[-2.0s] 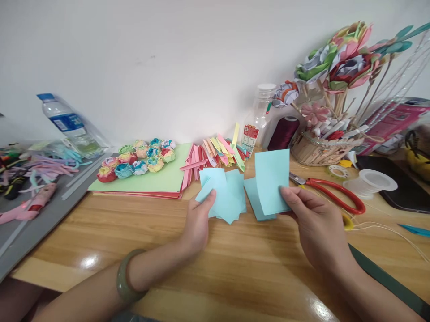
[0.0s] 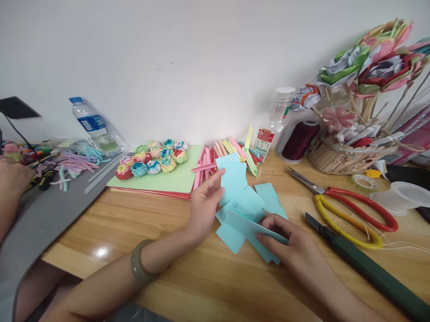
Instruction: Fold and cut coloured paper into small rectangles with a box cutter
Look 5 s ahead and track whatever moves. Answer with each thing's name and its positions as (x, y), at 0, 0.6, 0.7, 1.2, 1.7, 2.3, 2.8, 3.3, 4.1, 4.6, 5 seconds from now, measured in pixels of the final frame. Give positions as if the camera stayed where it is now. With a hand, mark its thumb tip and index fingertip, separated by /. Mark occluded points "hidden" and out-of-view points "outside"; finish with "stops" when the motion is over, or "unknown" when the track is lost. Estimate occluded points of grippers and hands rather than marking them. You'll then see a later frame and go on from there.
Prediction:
stack of light blue paper rectangles: (250, 227) (226, 265) (223, 278) (269, 210) (254, 228) (236, 317) (253, 268) (256, 232) (244, 220) (228, 200) (232, 205)
folded light blue paper piece: (271, 200) (271, 200) (271, 200) (271, 200) (271, 200) (271, 200) (271, 200) (271, 200) (271, 200) (269, 208) (272, 218)
left hand: (227, 188)/(224, 170) (223, 189)/(222, 166) (221, 187)/(219, 165) (235, 190)/(226, 170) (242, 209)/(235, 177) (231, 240)/(233, 206) (228, 201)/(232, 196) (254, 220)/(254, 205) (226, 218)/(246, 200) (223, 191)/(228, 181) (227, 192)/(231, 186)
right hand: (258, 231)/(266, 238) (257, 269)/(244, 277) (256, 284)/(244, 292) (271, 215)/(264, 217) (261, 234)/(253, 230) (262, 311)/(243, 310) (282, 265)/(263, 264) (271, 241)/(267, 238) (280, 214)/(280, 195) (280, 221)/(273, 198) (284, 228)/(272, 221)

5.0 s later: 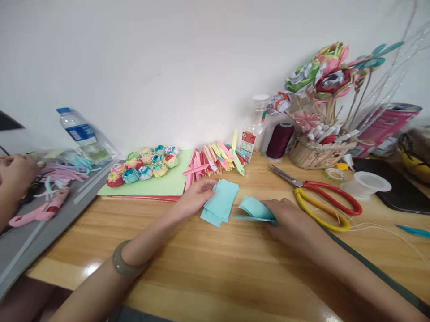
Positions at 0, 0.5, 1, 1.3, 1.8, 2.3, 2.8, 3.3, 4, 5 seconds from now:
stack of light blue paper rectangles: (220, 202) (234, 218) (234, 218) (234, 218) (234, 218) (234, 218) (234, 218) (234, 218) (234, 218) (246, 217)
folded light blue paper piece: (256, 211) (256, 206) (258, 193) (263, 194) (258, 206) (252, 220) (261, 248) (317, 208) outside outside
left hand: (216, 192)/(220, 186) (249, 224)/(246, 216) (244, 213)/(235, 215) (241, 209)/(235, 211) (238, 203)/(231, 215) (234, 209)/(230, 219) (247, 221)/(241, 206) (242, 209)/(239, 205) (216, 183)/(218, 182) (232, 238)/(246, 216)
right hand: (268, 220)/(259, 215) (254, 214)/(246, 209) (259, 201)/(258, 211) (264, 198)/(258, 207) (257, 208)/(248, 204) (254, 223)/(251, 212) (253, 242)/(246, 230) (316, 190)/(309, 198) outside (339, 203)/(335, 190)

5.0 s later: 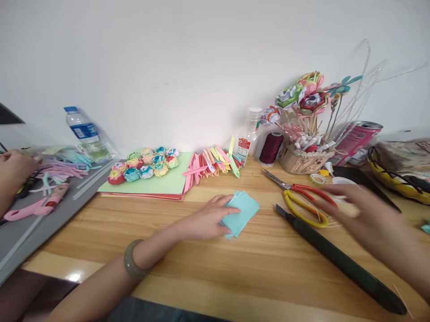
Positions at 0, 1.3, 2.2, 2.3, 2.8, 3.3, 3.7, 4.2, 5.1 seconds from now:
stack of light blue paper rectangles: (240, 212) (234, 188) (236, 193) (235, 191) (233, 192) (233, 200) (242, 190) stops
left hand: (227, 233)/(240, 213) (219, 192)/(225, 180) (219, 202)/(221, 174) (219, 198)/(220, 172) (220, 200)/(228, 181) (220, 196)/(230, 190) (214, 186)/(219, 178) (217, 193)/(227, 190) (232, 208)/(234, 198)
right hand: (317, 201)/(315, 190) (249, 192)/(243, 183) (249, 200)/(244, 181) (248, 197)/(245, 180) (245, 196)/(239, 180) (248, 200)/(236, 192) (256, 186)/(246, 183) (285, 187)/(278, 182) (299, 212)/(292, 192)

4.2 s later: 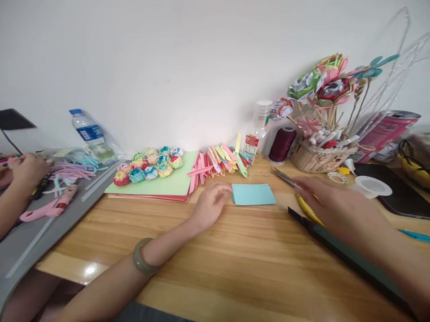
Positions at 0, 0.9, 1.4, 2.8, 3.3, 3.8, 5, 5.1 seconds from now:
large light green paper sheet: (161, 182) (161, 182) (161, 182) (179, 176) (169, 173) (168, 175) (171, 177) (172, 177)
left hand: (224, 195)/(234, 192) (240, 211)/(242, 200) (208, 182)/(212, 170) (174, 186)/(179, 176) (166, 184)/(174, 183) (165, 186)/(170, 184) (162, 182)/(160, 182) (162, 183)/(163, 186)
right hand: (300, 190)/(292, 183) (316, 217)/(307, 194) (306, 213)/(301, 193) (209, 180)/(209, 176) (181, 190)/(183, 184) (180, 184)/(183, 181) (182, 184)/(181, 176) (181, 184)/(180, 175)

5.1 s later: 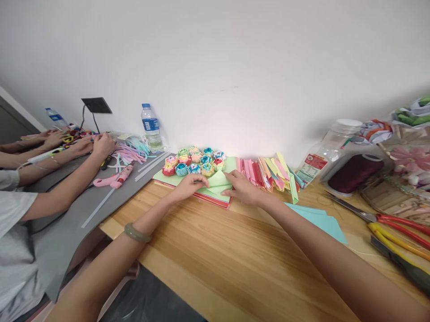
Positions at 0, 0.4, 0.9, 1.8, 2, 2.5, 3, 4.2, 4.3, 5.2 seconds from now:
large light green paper sheet: (214, 181) (214, 181) (214, 177) (211, 173) (212, 173) (212, 172) (214, 173) (217, 175) stops
left hand: (207, 185)/(207, 187) (210, 183)/(209, 185) (211, 185)/(210, 184) (211, 185)/(206, 185) (211, 185)/(205, 186) (212, 184)/(205, 185) (209, 182)/(203, 183) (210, 195)/(213, 188) stops
right hand: (222, 190)/(221, 180) (223, 191)/(221, 180) (222, 186)/(222, 180) (225, 182)/(223, 177) (226, 182)/(225, 173) (230, 188)/(225, 180) (224, 193)/(225, 187) (223, 191)/(222, 191) (223, 190)/(222, 192) (229, 200)/(221, 190)

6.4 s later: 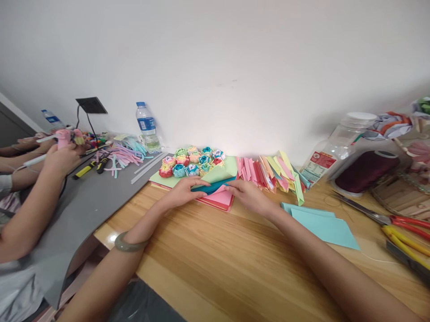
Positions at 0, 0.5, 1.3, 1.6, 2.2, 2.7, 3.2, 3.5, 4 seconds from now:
large light green paper sheet: (216, 174) (215, 173) (216, 177) (216, 177) (216, 177) (216, 173) (217, 172) (207, 172) (206, 173)
large pink paper sheet: (218, 198) (218, 198) (218, 198) (218, 198) (218, 198) (218, 198) (216, 186) (215, 174) (216, 177)
left hand: (208, 194)/(211, 187) (207, 190)/(210, 188) (210, 195)/(212, 191) (210, 196)/(212, 191) (209, 195)/(211, 190) (202, 186)/(209, 184) (197, 188)/(208, 187) (201, 183)/(208, 182) (204, 187)/(209, 181)
right hand: (222, 191)/(223, 191) (222, 191)/(223, 191) (220, 194)/(222, 194) (221, 193)/(224, 194) (221, 193)/(222, 190) (227, 183)/(228, 184) (226, 191)/(227, 197) (223, 195)/(224, 189) (229, 186)/(230, 191)

